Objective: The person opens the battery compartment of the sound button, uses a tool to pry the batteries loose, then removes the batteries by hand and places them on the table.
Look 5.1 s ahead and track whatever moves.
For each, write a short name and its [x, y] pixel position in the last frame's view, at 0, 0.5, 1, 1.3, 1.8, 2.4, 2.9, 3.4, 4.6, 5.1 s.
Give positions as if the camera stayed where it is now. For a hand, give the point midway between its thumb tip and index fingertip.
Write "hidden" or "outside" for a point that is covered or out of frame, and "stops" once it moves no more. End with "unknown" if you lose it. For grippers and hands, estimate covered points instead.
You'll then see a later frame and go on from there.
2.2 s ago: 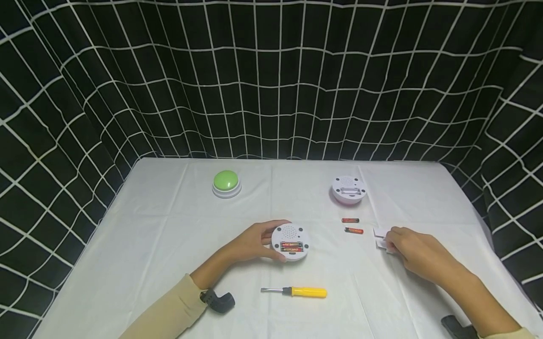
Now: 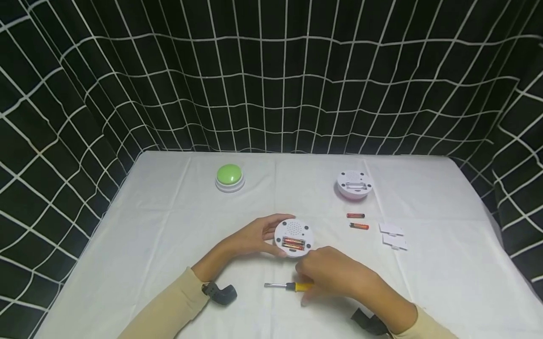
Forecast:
yellow-handled screwdriver: [300, 286] [299, 284] [302, 257] [311, 244] [326, 226] [326, 229] stops
right hand: [317, 282] [313, 274] [316, 254] [322, 241] [335, 225] [336, 227] [335, 228] [336, 228] [335, 229] [332, 232]

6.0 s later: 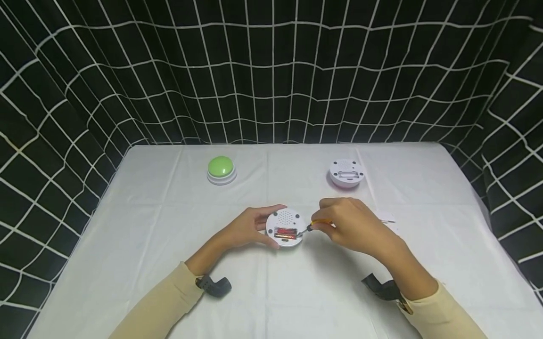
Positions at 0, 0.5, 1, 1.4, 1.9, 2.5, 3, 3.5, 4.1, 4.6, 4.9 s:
yellow-handled screwdriver: [314, 224] [310, 225] [316, 226] [315, 226] [320, 224] [295, 250] [284, 262] [287, 271] stops
right hand: [323, 223] [324, 224] [323, 222] [324, 223] [327, 220] [306, 244] [299, 257] [307, 262] [304, 266] [305, 257] [311, 233]

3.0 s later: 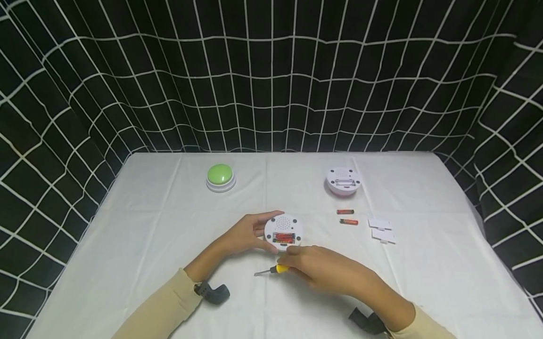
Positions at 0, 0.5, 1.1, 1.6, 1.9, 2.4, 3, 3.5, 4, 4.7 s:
yellow-handled screwdriver: [282, 268] [285, 277] stops
red and black battery: [285, 235] [285, 236] [285, 236] [285, 235] [285, 236] [284, 236] [285, 236] [285, 236] [293, 231] [325, 224]
right hand: [296, 262] [305, 268] [302, 273] [303, 263] [309, 239] [304, 229] [304, 231] [304, 230] [310, 225] [339, 222]

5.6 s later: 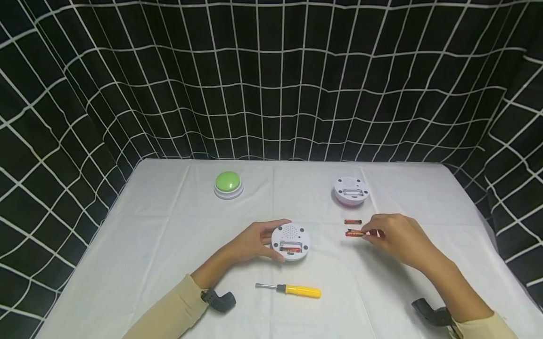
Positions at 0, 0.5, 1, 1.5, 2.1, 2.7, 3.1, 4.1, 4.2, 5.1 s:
right hand: [366, 229] [367, 232] [369, 233] [369, 235] [370, 236] [363, 229] [347, 233] [313, 239] [311, 240] [308, 244]

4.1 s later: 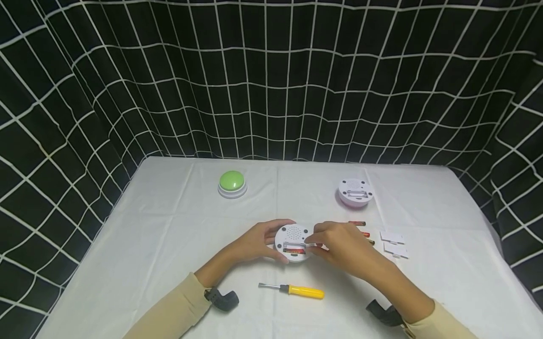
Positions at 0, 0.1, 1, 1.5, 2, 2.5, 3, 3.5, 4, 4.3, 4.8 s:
red and black battery: [294, 250] [294, 251] [295, 250] [294, 251] [294, 250] [297, 250] [303, 248] [318, 245] [329, 247] [335, 247] [343, 250]
right hand: [317, 240] [316, 241] [312, 245] [312, 244] [312, 243] [313, 242] [321, 242] [333, 241] [343, 242] [349, 243] [358, 244]

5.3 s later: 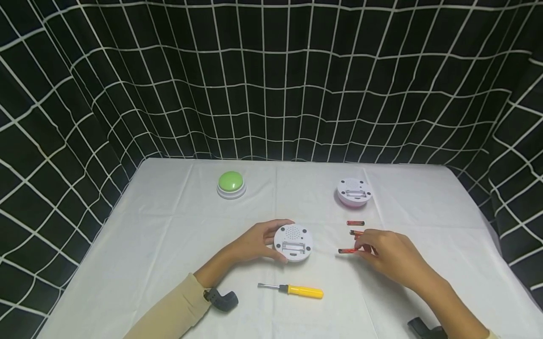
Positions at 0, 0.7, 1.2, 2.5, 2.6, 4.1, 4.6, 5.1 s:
white round sound button: [293, 243] [292, 243] hidden [293, 242] [292, 242] [292, 219] [292, 194] [289, 185]
red and black battery: [348, 250] [360, 246] [363, 246] [359, 247] [358, 247] hidden hidden hidden
right hand: [362, 244] [372, 240] [375, 240] [357, 237] [349, 235] [313, 214] [310, 193] [306, 185]

